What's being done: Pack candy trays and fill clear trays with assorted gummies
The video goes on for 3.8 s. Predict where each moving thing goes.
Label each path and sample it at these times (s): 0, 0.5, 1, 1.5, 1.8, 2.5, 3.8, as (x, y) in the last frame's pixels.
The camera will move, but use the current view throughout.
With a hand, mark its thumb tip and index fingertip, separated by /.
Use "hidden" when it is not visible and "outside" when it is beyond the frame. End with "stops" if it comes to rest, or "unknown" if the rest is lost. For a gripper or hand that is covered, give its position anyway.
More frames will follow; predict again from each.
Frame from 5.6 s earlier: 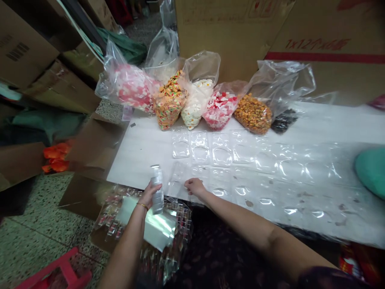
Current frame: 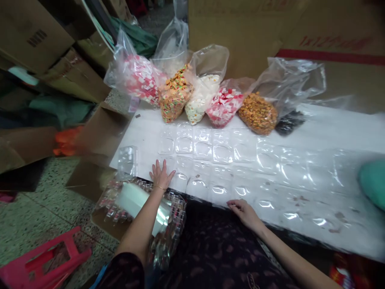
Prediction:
left hand: (174, 171)/(165, 161) (179, 176)/(171, 166) (181, 176)/(171, 166) (184, 176)/(173, 165) (182, 176)/(171, 164) (177, 184)/(164, 175) (161, 183)/(157, 180)
right hand: (230, 204)/(226, 205) (216, 212)/(211, 195) (231, 204)/(234, 186) (272, 203)/(283, 192) (301, 209)/(315, 203) (288, 170)/(295, 161) (218, 166)/(213, 166)

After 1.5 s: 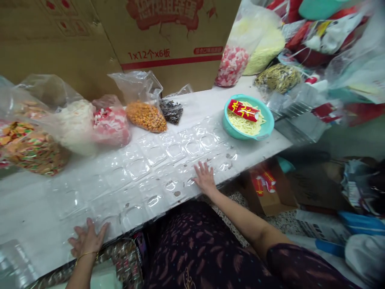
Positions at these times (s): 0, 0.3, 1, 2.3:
left hand: (107, 221)/(89, 219) (106, 223)/(87, 220) (100, 237)/(79, 242) (77, 257)/(75, 254)
right hand: (192, 180)/(193, 166) (209, 169)/(213, 159) (188, 149)/(190, 139) (131, 186)/(130, 188)

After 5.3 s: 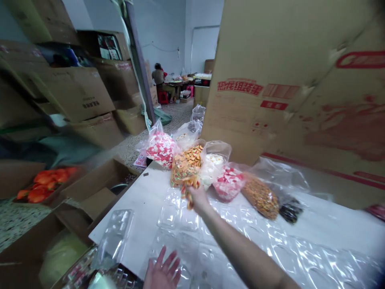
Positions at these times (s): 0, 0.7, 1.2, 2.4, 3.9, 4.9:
handful of burger gummies: (189, 189) (205, 268) (220, 271) (213, 276) outside outside
left hand: (158, 258)/(166, 249) (202, 244)/(210, 241) (220, 250)/(228, 245) (208, 254)/(213, 251) outside/(256, 288) outside/(156, 279)
right hand: (185, 186)/(185, 183) (210, 281)/(200, 258) (231, 280)/(224, 267) (234, 285)/(227, 272) (373, 278)/(356, 269) (222, 175)/(219, 172)

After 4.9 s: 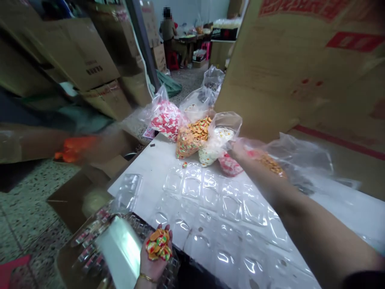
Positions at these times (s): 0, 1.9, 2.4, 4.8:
left hand: (155, 235)/(159, 228) (233, 146)/(229, 133) (226, 145)/(226, 143) unknown

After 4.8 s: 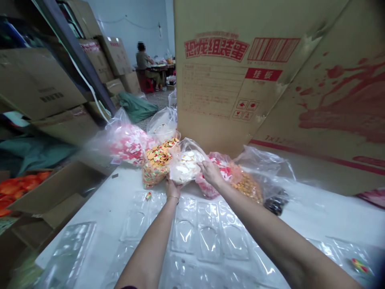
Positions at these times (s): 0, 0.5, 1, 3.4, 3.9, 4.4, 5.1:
right hand: (199, 163)/(202, 172) (219, 197)/(216, 186) outside/(248, 288) outside (152, 158)/(152, 150) unknown

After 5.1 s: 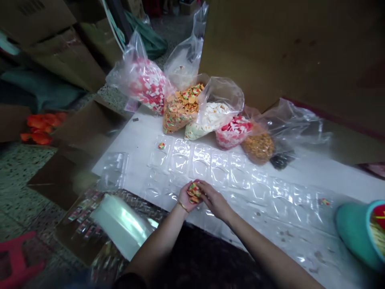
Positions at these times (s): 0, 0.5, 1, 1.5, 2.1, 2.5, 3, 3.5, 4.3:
handful of burger gummies: (194, 192) (186, 196) (177, 201) (180, 192) (184, 185) (171, 193) (167, 193) (168, 204) (149, 214)
burger gummy: hidden (214, 180) (201, 159) (202, 155) stops
burger gummy: hidden hidden hidden hidden hidden hidden hidden (167, 194) (151, 183)
left hand: (193, 183)/(197, 181) (184, 187)/(189, 187) (175, 192)/(178, 190) (177, 184)/(180, 181) (183, 174)/(187, 174) (169, 182)/(172, 181) (165, 183)/(169, 179) (169, 195)/(170, 191) (148, 205)/(149, 201)
right hand: (201, 196)/(194, 183) (212, 179)/(211, 178) (203, 157)/(199, 156) (205, 158)/(200, 155) (185, 177)/(183, 175) (184, 149)/(182, 149) (173, 172)/(169, 171) (169, 193)/(171, 192) (163, 187)/(154, 185)

